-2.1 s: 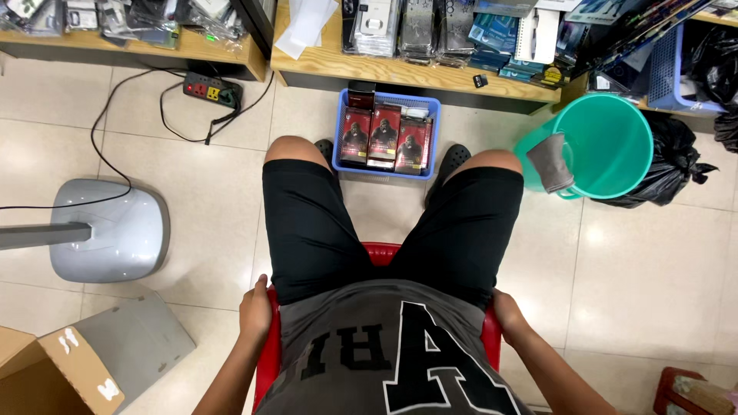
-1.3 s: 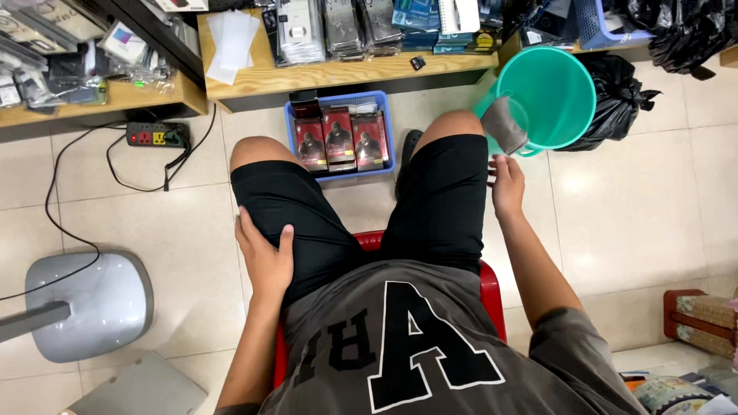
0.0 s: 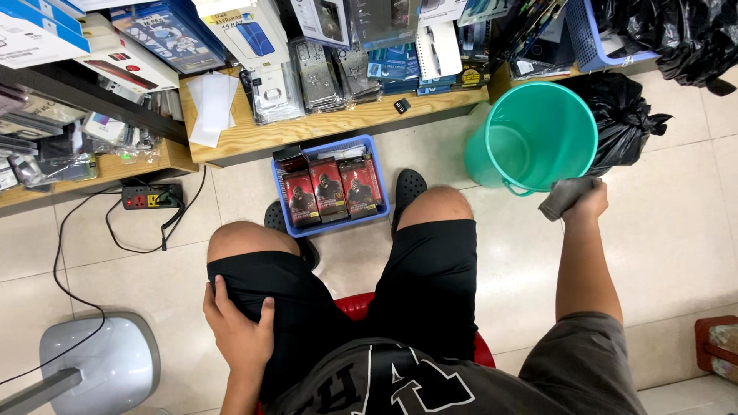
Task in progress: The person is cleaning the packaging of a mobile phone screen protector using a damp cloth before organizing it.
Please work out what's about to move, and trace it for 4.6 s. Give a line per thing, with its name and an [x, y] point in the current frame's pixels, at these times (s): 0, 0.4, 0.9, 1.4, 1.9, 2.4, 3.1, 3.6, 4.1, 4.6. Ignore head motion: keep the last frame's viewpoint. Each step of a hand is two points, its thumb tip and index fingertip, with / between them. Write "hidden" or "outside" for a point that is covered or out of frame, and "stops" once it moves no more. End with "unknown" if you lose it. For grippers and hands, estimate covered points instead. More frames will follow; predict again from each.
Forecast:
green plastic bucket: [535, 137] [535, 137] [538, 134] [535, 131] [506, 69] [359, 164] [362, 272] [354, 273] stops
gray cleaning cloth: [565, 196] [533, 148] [508, 147] [508, 147] [508, 147] [508, 147] [508, 147] [508, 147] [366, 219] [358, 212]
left hand: [268, 298]/[217, 278] [268, 297]/[218, 277] [269, 295]/[218, 275] [268, 298]/[217, 278] [269, 302]/[220, 284] [222, 308]/[210, 279] [283, 322]/[249, 268] [275, 327]/[252, 266] [278, 318]/[253, 268] [279, 320]/[252, 272]
right hand: [593, 178]/[584, 179] [565, 149]/[563, 147] [537, 183]/[544, 185] [554, 172]/[565, 176] [568, 136]/[588, 132] [444, 196]/[446, 183] [432, 253]/[432, 251] [343, 287]/[330, 271] [358, 231]/[358, 233] [330, 227]/[341, 228]

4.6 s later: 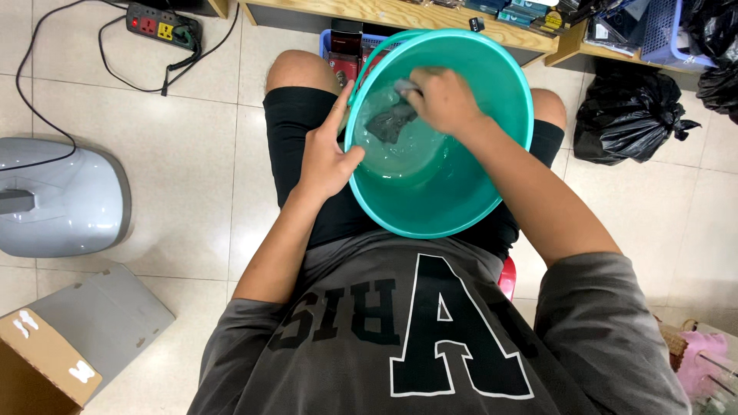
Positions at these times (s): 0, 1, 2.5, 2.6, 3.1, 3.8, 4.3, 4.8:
gray cleaning cloth: [392, 116] [406, 129] [399, 132] [388, 132] [388, 141] [403, 132] stops
right hand: [407, 90]/[417, 95] [402, 110]/[414, 112] [405, 129]/[408, 134] [396, 141]/[404, 138] [404, 157]/[394, 153] [421, 145]/[417, 137] [410, 161]/[384, 132] [415, 129]/[410, 129]

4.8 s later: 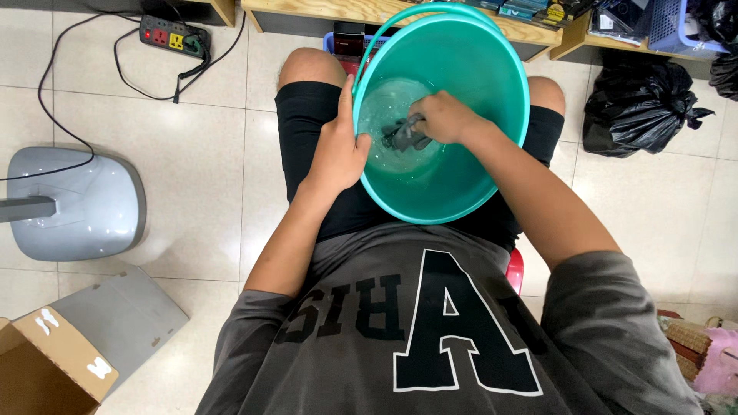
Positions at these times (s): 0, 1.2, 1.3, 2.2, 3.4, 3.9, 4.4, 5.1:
gray cleaning cloth: [405, 134] [392, 123] [391, 127] [432, 112] [427, 85] [399, 102] [421, 105] [435, 119]
left hand: [361, 136]/[350, 77] [361, 139]/[350, 82] [360, 140]/[351, 83] [424, 118]/[419, 67] [428, 132]/[408, 88] [385, 101]/[391, 84] [409, 134]/[429, 76] [410, 124]/[449, 96]
right hand: [418, 125]/[413, 125] [408, 136]/[398, 120] [416, 123]/[401, 119] [432, 92]/[452, 111] [429, 97]/[444, 55] [407, 140]/[426, 90] [427, 117]/[425, 91] [419, 128]/[417, 120]

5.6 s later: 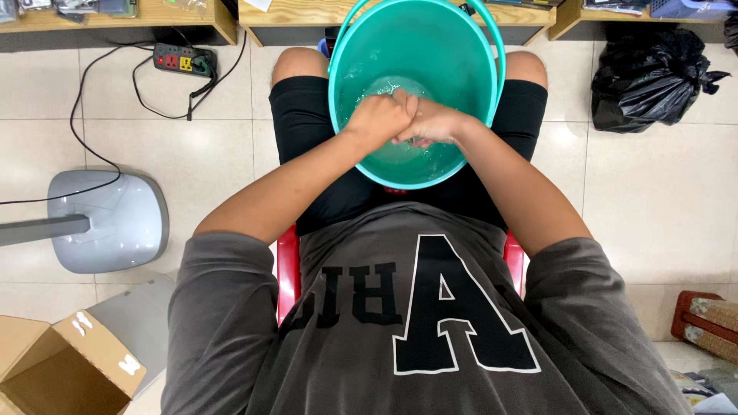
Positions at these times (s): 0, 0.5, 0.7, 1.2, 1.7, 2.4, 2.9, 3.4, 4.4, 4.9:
gray cleaning cloth: [409, 119] [405, 106] [400, 109] [425, 120] hidden hidden [397, 109] [399, 80] [419, 80] [413, 83]
left hand: [399, 108]/[403, 102] [392, 108]/[394, 109] [392, 114]/[395, 112] [396, 117]/[429, 76] [398, 116]/[402, 114] [386, 123]/[388, 126] [388, 119]/[395, 118] [399, 80]/[396, 53] [401, 80]/[376, 86] [372, 63]/[360, 76]
right hand: [393, 143]/[405, 123] [408, 110]/[409, 111] [410, 111]/[411, 108] [404, 124]/[414, 122] [391, 147]/[407, 140] [400, 116]/[410, 122] [408, 106]/[410, 105] [391, 107]/[403, 71] [460, 25]/[466, 60] [434, 66]/[438, 64]

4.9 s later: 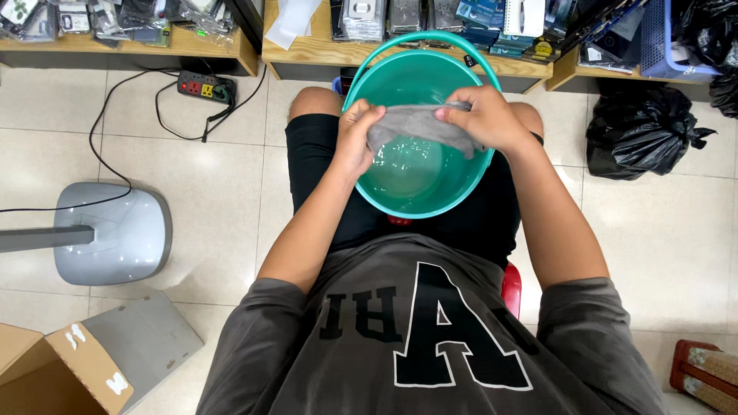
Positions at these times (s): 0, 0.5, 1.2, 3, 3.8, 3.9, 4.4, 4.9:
green plastic bucket: [417, 133] [417, 133] [417, 133] [619, 94] [586, 133] [585, 136] [588, 132] [588, 132]
gray cleaning cloth: [420, 127] [425, 103] [391, 142] [379, 122] [388, 120] [386, 121] [389, 115] [396, 90]
left hand: [383, 107]/[371, 118] [390, 116]/[394, 120] [388, 111]/[388, 112] [378, 122]/[366, 102] [390, 128]/[379, 105] [388, 129]/[377, 104] [376, 115]/[379, 85] [374, 91]/[378, 76]
right hand: [439, 113]/[443, 112] [437, 87]/[434, 94] [446, 49]/[460, 22] [684, 46]/[726, 64] [660, 120]/[660, 128] [662, 133]/[665, 136] [546, 93]/[547, 87] [422, 75]/[418, 76]

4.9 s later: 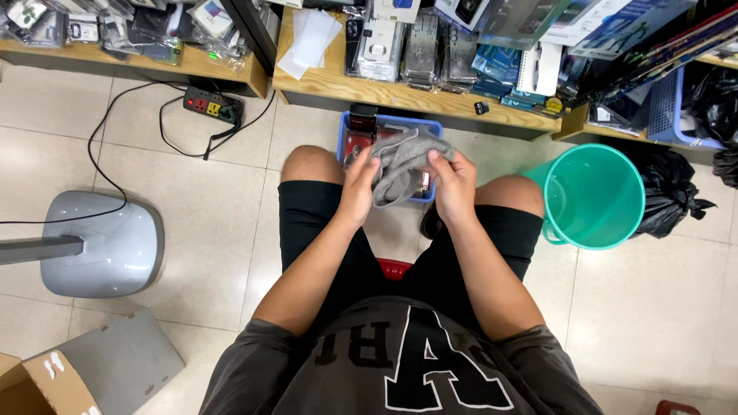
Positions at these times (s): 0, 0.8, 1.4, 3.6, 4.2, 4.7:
gray cleaning cloth: [404, 163] [414, 208] [415, 200] hidden [438, 137] [422, 145]
left hand: [381, 162]/[387, 146] [367, 198]/[350, 159] [354, 194]/[337, 162] unknown
right hand: [431, 152]/[428, 152] [446, 222]/[451, 190] [467, 212]/[489, 167] unknown

